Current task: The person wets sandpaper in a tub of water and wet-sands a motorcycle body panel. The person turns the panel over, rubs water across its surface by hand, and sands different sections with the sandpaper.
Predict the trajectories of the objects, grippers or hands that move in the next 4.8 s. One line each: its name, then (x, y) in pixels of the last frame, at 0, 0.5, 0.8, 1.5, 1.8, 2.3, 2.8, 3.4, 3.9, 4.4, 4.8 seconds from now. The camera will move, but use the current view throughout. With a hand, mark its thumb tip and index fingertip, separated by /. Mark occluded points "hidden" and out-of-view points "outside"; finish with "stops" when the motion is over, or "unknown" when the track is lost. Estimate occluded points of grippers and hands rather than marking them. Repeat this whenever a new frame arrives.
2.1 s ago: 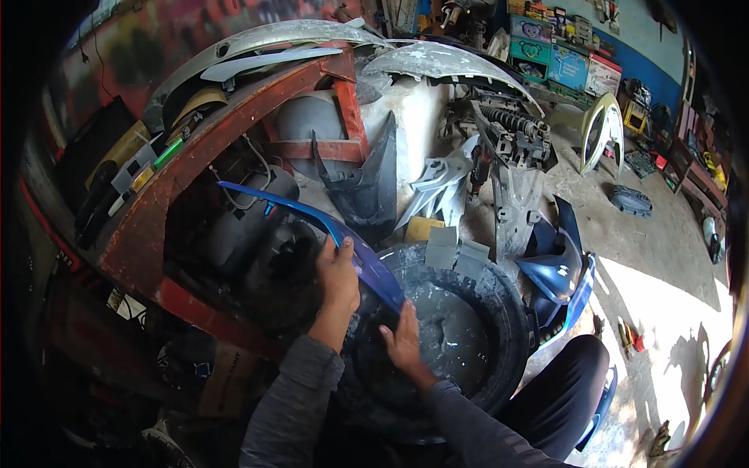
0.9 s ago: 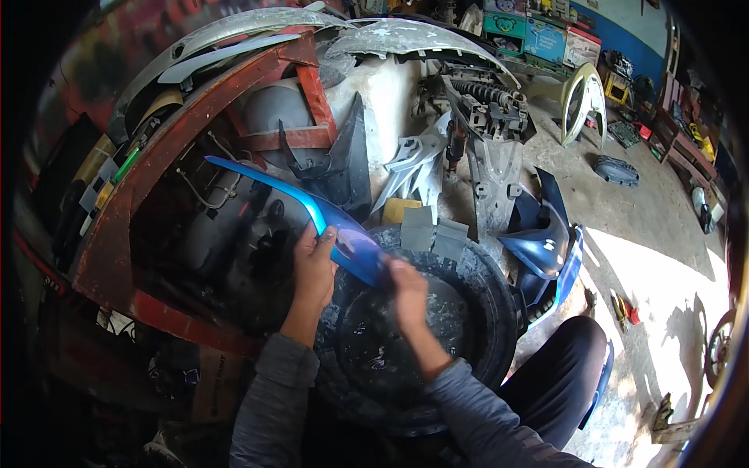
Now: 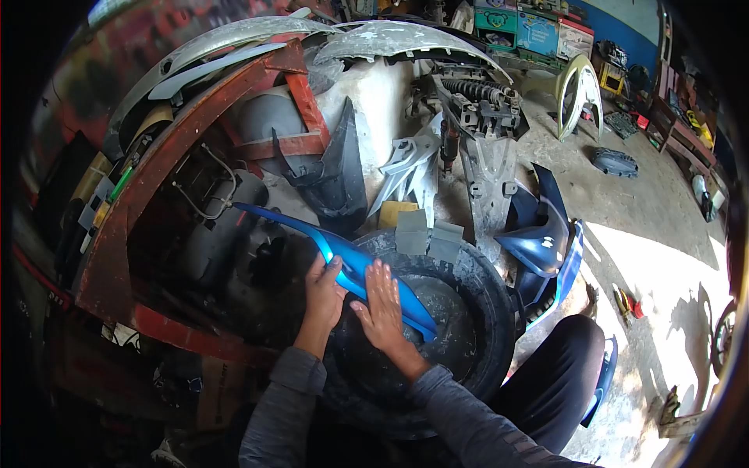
glossy blue motorcycle side panel: (351, 260) (336, 247) (334, 248) (322, 259) (320, 251) (319, 241) (307, 226) (308, 268) (338, 280) (333, 271) (322, 276)
small gray sandpaper piece: (445, 241) (445, 241) (445, 241) (445, 241) (445, 241) (445, 241) (445, 241) (449, 241) (405, 268) (403, 265) (414, 272)
left hand: (337, 253)/(339, 242) (321, 241)/(323, 227) (317, 242)/(318, 225) (298, 244)/(299, 232) (305, 241)/(307, 231) (298, 244)/(299, 226) (307, 252)/(307, 236) (309, 273)/(301, 258) (314, 282)/(309, 268) (304, 279)/(300, 264) (315, 281)/(312, 265)
right hand: (352, 300)/(372, 263) (355, 294)/(379, 264) (369, 303)/(394, 280) (450, 310)/(443, 311) (374, 263)/(366, 259) (455, 317)/(453, 317) (349, 258)/(351, 237) (444, 244)/(447, 225) (418, 288)/(405, 270) (413, 286)/(403, 266) (411, 291)/(412, 267)

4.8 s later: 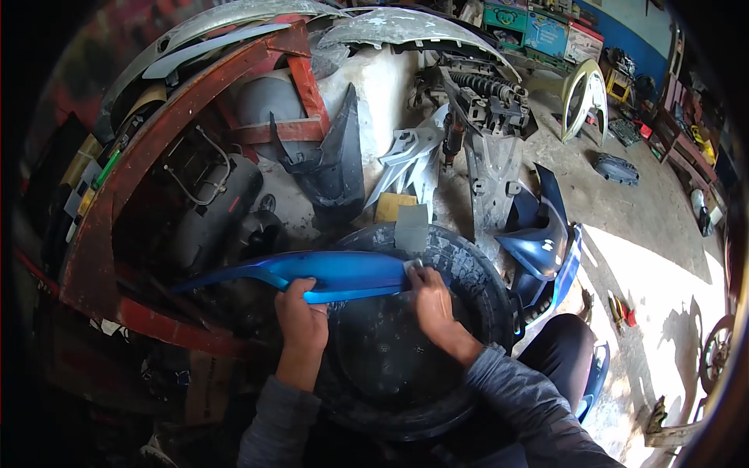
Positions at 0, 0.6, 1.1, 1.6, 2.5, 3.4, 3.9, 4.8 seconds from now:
small gray sandpaper piece: (413, 269) (408, 294) (387, 284) (403, 286) (401, 285) (388, 279) (398, 290) (404, 292)
left hand: (311, 278)/(308, 260) (343, 285)/(339, 273) (342, 287)/(340, 277) (346, 287)/(344, 277) (346, 280)/(342, 270) (343, 271)/(342, 262) (329, 266)/(328, 258) (336, 276)/(332, 266)
right hand: (409, 290)/(412, 265) (408, 306)/(405, 292) (392, 297)/(391, 283) (404, 297)/(401, 285) (403, 294)/(400, 283) (394, 290)/(391, 279) (403, 296)/(398, 281) (406, 301)/(404, 286)

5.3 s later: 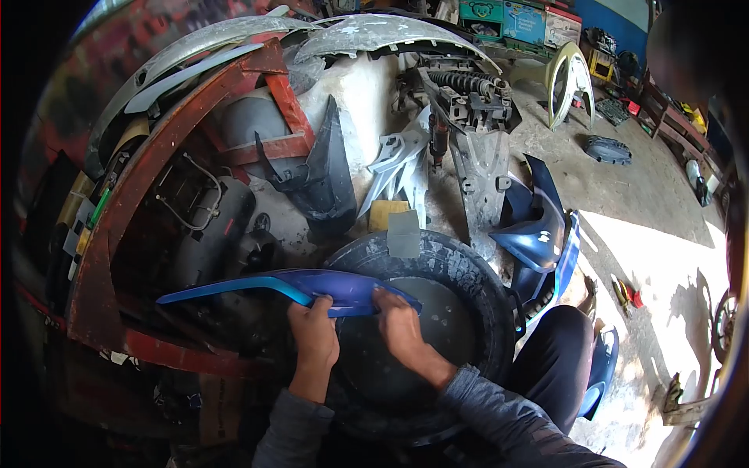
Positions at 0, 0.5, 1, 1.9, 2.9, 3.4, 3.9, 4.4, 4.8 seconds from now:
glossy blue motorcycle side panel: (314, 288) (312, 286) (311, 286) (306, 282) (310, 281) (307, 281) (306, 278) stops
small gray sandpaper piece: (378, 294) (389, 297) (398, 301) (374, 293) (377, 298) (378, 301) (399, 303) (372, 289) (360, 291)
left hand: (329, 295)/(323, 283) (330, 296)/(324, 286) (327, 294)/(322, 285) (326, 291)/(321, 280) (313, 286)/(307, 273) (317, 288)/(311, 276) (323, 290)/(318, 277) (321, 289)/(318, 274) (316, 287)/(313, 271)
right hand: (386, 305)/(379, 297) (394, 304)/(386, 294) (397, 310)/(393, 300) (385, 308)/(375, 291) (447, 309)/(445, 301) (386, 315)/(378, 295) (396, 317)/(399, 297) (375, 309)/(375, 286) (368, 307)/(364, 285)

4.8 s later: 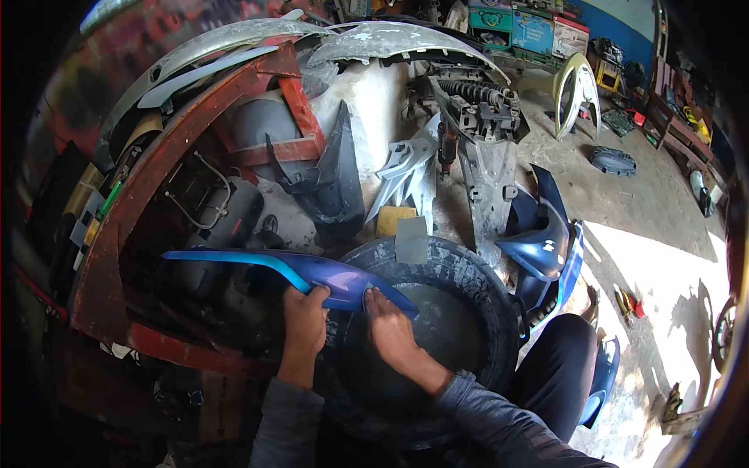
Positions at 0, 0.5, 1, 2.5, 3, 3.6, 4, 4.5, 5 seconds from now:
glossy blue motorcycle side panel: (316, 275) (316, 270) (313, 280) (327, 271) (330, 272) (344, 264) (340, 267) (399, 234) (552, 213)
small gray sandpaper piece: (369, 294) (444, 310) (389, 294) hidden hidden hidden hidden hidden hidden
left hand: (326, 288)/(323, 273) (315, 273)/(312, 260) (319, 284)/(315, 273) (320, 256)/(304, 228) (329, 261)/(314, 227) (347, 269)/(329, 229) (342, 264)/(326, 227) (413, 290)/(399, 254) (533, 242)/(525, 228)
right hand: (376, 310)/(372, 288) (445, 313)/(447, 305) (394, 300)/(387, 280) (374, 310)/(373, 305) (374, 326)/(370, 313) (376, 298)/(385, 315) (377, 329)/(374, 311) (421, 317)/(417, 300) (548, 244)/(538, 228)

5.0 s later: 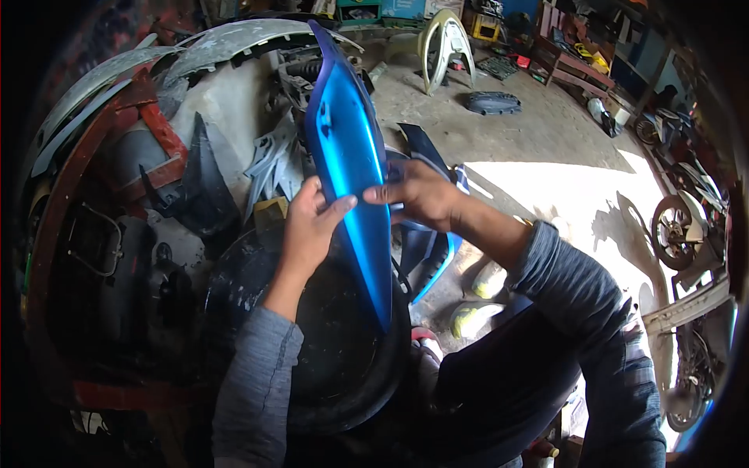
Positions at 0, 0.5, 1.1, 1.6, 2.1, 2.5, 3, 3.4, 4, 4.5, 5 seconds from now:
glossy blue motorcycle side panel: (349, 158) (396, 137) (353, 127) (318, 144) (301, 178) (296, 193) (302, 196) (311, 222) (311, 222) (307, 230) (297, 218)
small gray sandpaper piece: hidden hidden hidden (305, 190) (291, 200) hidden hidden hidden hidden (310, 189) hidden
left hand: (353, 194)/(345, 183) (366, 149)/(379, 153) (375, 177)/(367, 165) (321, 177)/(306, 167) (289, 191)/(277, 177) (275, 180)/(269, 172) (291, 188)/(285, 182) (330, 185)/(326, 174) (386, 199)/(383, 185) (316, 184)/(316, 173) (270, 208)/(267, 208)
right hand: (365, 191)/(365, 178) (407, 155)/(401, 150) (382, 165)/(376, 141) (359, 178)/(354, 158) (339, 211)/(337, 195) (334, 229)/(333, 215) (341, 219)/(339, 206) (345, 202)/(340, 191) (426, 208)/(423, 202) (366, 245)/(359, 238) (362, 243)/(355, 238)

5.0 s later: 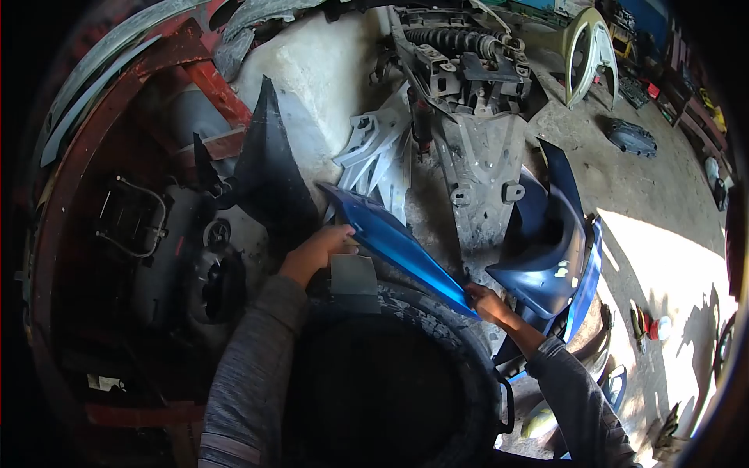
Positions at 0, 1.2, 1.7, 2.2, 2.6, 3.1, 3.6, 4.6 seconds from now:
blue side panel with yellow putty patches: (584, 287) (584, 287) (584, 287) (584, 292) (603, 281) (626, 199) (273, 290) (280, 312)
left hand: (357, 232)/(353, 226) (396, 223)/(392, 217) (562, 310)/(560, 287) (570, 349)/(561, 342) (599, 333)/(602, 318) (647, 355)/(655, 312) (318, 438)/(316, 414) (286, 367)/(297, 357)
right hand: (466, 300)/(460, 288) (473, 296)/(465, 273) (571, 295)/(572, 284) (584, 318)/(576, 334) (613, 307)/(605, 318) (673, 295)/(674, 272) (341, 413)/(345, 400) (314, 368)/(303, 369)

